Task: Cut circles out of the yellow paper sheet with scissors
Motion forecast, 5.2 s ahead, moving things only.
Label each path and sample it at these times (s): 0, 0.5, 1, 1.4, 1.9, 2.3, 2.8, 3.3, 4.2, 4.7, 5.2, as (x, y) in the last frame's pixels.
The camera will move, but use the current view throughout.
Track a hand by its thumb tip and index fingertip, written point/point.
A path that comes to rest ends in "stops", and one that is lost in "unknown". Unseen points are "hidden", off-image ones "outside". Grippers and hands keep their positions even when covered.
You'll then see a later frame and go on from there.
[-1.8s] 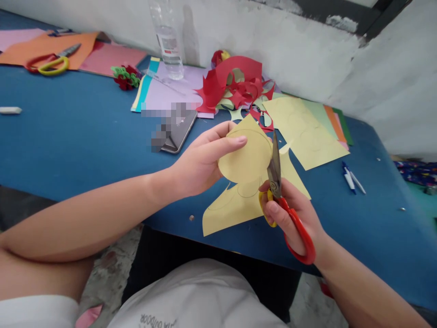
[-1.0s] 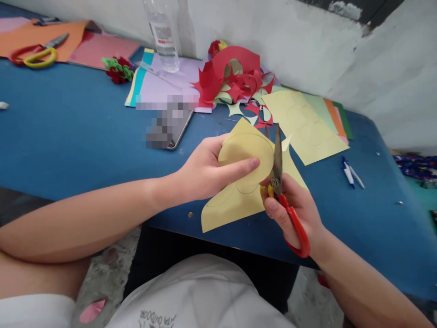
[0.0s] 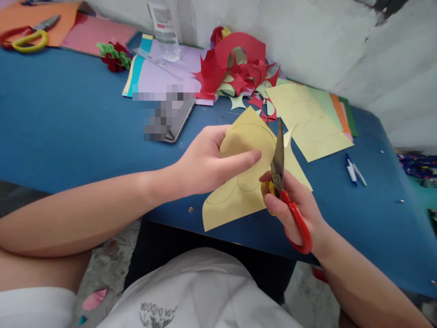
yellow paper circle piece: (250, 145) (250, 145) (250, 144) (249, 143) (248, 142) (245, 141) (244, 140) (247, 134) (243, 135) (241, 131) (240, 129)
left hand: (275, 165)/(263, 155) (277, 167)/(263, 158) (278, 165)/(263, 159) (278, 163)/(263, 159) (273, 165)/(260, 158) (268, 159)/(247, 160) (262, 159)/(250, 157) (267, 142)/(259, 133) (271, 138)/(258, 135) (271, 136)/(254, 132) (274, 132)/(255, 128)
right hand: (259, 194)/(260, 187) (261, 194)/(264, 195) (261, 194)/(265, 196) (262, 194)/(266, 198) (263, 193)/(267, 198) (264, 194)/(268, 202) stops

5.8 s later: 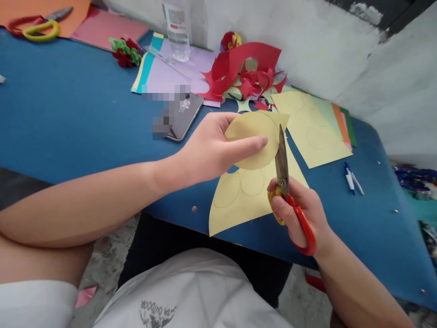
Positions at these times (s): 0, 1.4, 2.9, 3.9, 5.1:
yellow paper circle piece: (253, 139) (257, 151) (256, 148) (256, 142) (258, 143)
left hand: (284, 147)/(264, 143) (279, 161)/(262, 161) (274, 154)/(262, 157) (278, 156)/(268, 148) (279, 157)/(272, 152)
right hand: (265, 195)/(268, 199) (276, 203)/(266, 197) (277, 204)/(269, 199) stops

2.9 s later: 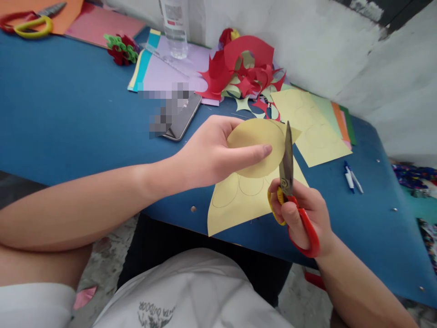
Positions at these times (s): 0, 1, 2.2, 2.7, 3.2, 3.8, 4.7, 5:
yellow paper circle piece: (256, 148) (255, 142) (257, 143) (258, 145) (259, 141) (258, 138) (257, 131) (257, 129)
left hand: (274, 154)/(262, 157) (278, 156)/(268, 148) (280, 157)/(272, 151) (279, 159)/(275, 154) (281, 156)/(269, 152) (286, 151)/(271, 146) (287, 143)/(270, 138) (291, 141)/(269, 136)

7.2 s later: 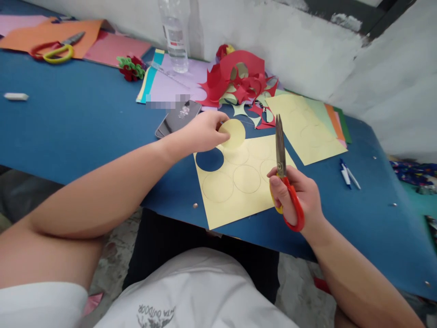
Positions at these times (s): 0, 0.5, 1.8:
yellow paper circle piece: (232, 134) (225, 126) (224, 129)
left hand: (224, 140)/(229, 134) (221, 134)/(224, 122) (228, 163)/(225, 150)
right hand: (266, 175)/(266, 183) (260, 171)/(267, 182) (257, 174)/(263, 182)

